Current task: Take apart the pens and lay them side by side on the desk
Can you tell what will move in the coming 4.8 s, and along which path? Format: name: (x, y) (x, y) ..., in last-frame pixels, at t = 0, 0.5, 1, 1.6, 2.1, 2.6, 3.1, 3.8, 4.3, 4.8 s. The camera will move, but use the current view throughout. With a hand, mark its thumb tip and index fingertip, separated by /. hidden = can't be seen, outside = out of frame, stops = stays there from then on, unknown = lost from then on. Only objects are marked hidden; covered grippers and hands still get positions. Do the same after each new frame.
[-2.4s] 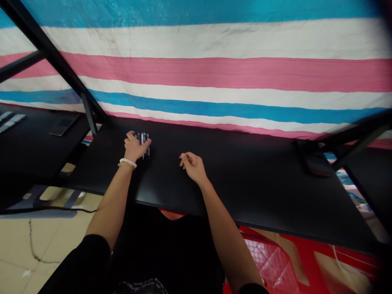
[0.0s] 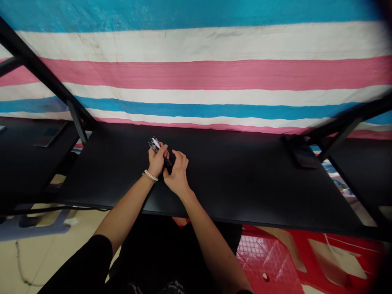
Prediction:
bunch of pens: (159, 151) (160, 150) (159, 151) (159, 152) (161, 151) (165, 149) (172, 152) (173, 154) stops
left hand: (169, 145)/(163, 149) (169, 145)/(162, 148) (168, 145)/(162, 147) (168, 146)/(162, 148) (169, 146)/(163, 148) (177, 152)/(170, 153) (183, 155)/(178, 152) (176, 150)/(171, 156) (172, 153)/(168, 145) (166, 154)/(168, 147)

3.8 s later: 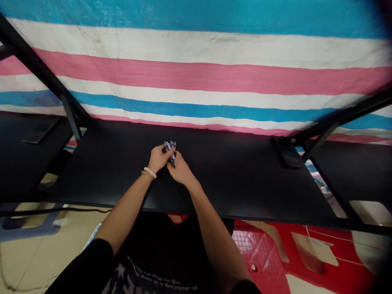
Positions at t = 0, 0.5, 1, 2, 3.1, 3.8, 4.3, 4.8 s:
left hand: (174, 149)/(168, 154) (170, 151)/(166, 144) (164, 152)/(166, 145) (166, 170)/(167, 157) (167, 164)/(169, 154) stops
right hand: (167, 163)/(172, 150) (169, 163)/(172, 153) (164, 169)/(167, 155) (170, 170)/(166, 156) (170, 165)/(168, 152) (171, 164)/(172, 147) (171, 164)/(173, 147) (174, 163)/(171, 157)

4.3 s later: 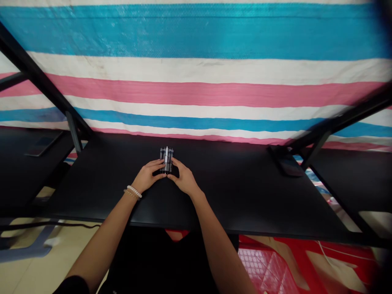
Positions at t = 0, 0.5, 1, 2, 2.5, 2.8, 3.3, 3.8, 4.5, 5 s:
gray click pen: hidden (172, 160) (179, 159) (164, 159) (163, 160) (163, 159) (164, 159) (154, 154) (163, 159) (163, 160)
left hand: (165, 175)/(166, 165) (166, 175)/(166, 165) (160, 166)/(160, 159) (168, 159)/(168, 158) (167, 159)/(164, 159) (167, 159)/(164, 158) (166, 159)/(164, 157) (158, 153)/(156, 153) (166, 157)/(163, 157) (165, 157)/(162, 156)
right hand: (169, 175)/(170, 158) (172, 174)/(168, 168) (182, 166)/(182, 163) (176, 165)/(172, 165) (176, 167)/(173, 164) (176, 166)/(174, 163) (175, 166)/(174, 163) (180, 163)/(179, 162) (174, 167)/(174, 164) (174, 167)/(172, 170)

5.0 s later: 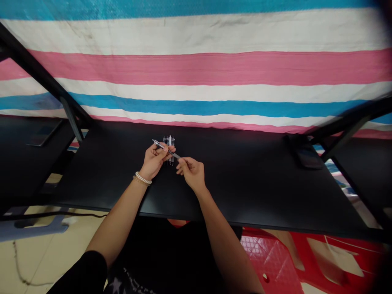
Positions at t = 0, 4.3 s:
gray click pen: (167, 150) (137, 148)
right hand: (179, 157)/(177, 161) outside

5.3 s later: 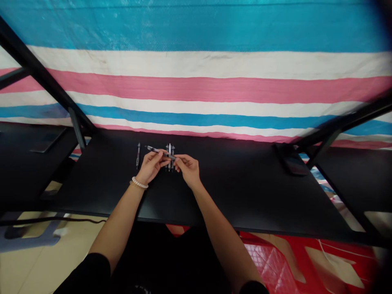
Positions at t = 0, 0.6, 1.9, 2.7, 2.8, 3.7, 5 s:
left hand: (164, 153)/(165, 152) (165, 154)/(166, 154) (163, 152)/(165, 152) (159, 149)/(161, 150) (158, 149)/(160, 149) (164, 153)/(165, 153) (161, 152)/(157, 145)
right hand: (175, 157)/(173, 157) (176, 159)/(175, 162) (179, 158)/(176, 156) (177, 160)/(176, 157) (177, 160)/(177, 157) (175, 161)/(174, 160) (178, 162)/(173, 167)

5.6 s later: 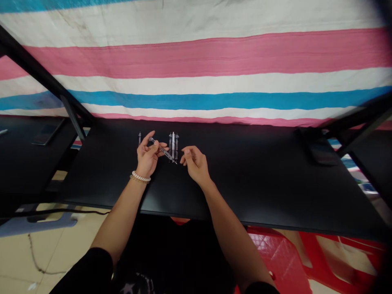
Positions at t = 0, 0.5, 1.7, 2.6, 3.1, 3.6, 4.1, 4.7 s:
gray click pen: (163, 151) (150, 147) (149, 137) stops
gray click pen: (177, 146) (177, 146) (172, 144) (167, 146) (167, 147) (166, 147) stops
left hand: (159, 141)/(155, 131) (151, 138)/(137, 127) (162, 141)/(158, 137) (162, 142)/(161, 142) (162, 141)/(160, 142) (162, 142)/(160, 142) (156, 138)/(155, 140) (159, 139)/(158, 141)
right hand: (186, 149)/(182, 153) (178, 157)/(178, 151) (182, 150)/(184, 148) (178, 152)/(177, 148) (177, 155)/(177, 150) (180, 151)/(176, 148) (183, 149)/(180, 148) (183, 149)/(181, 148)

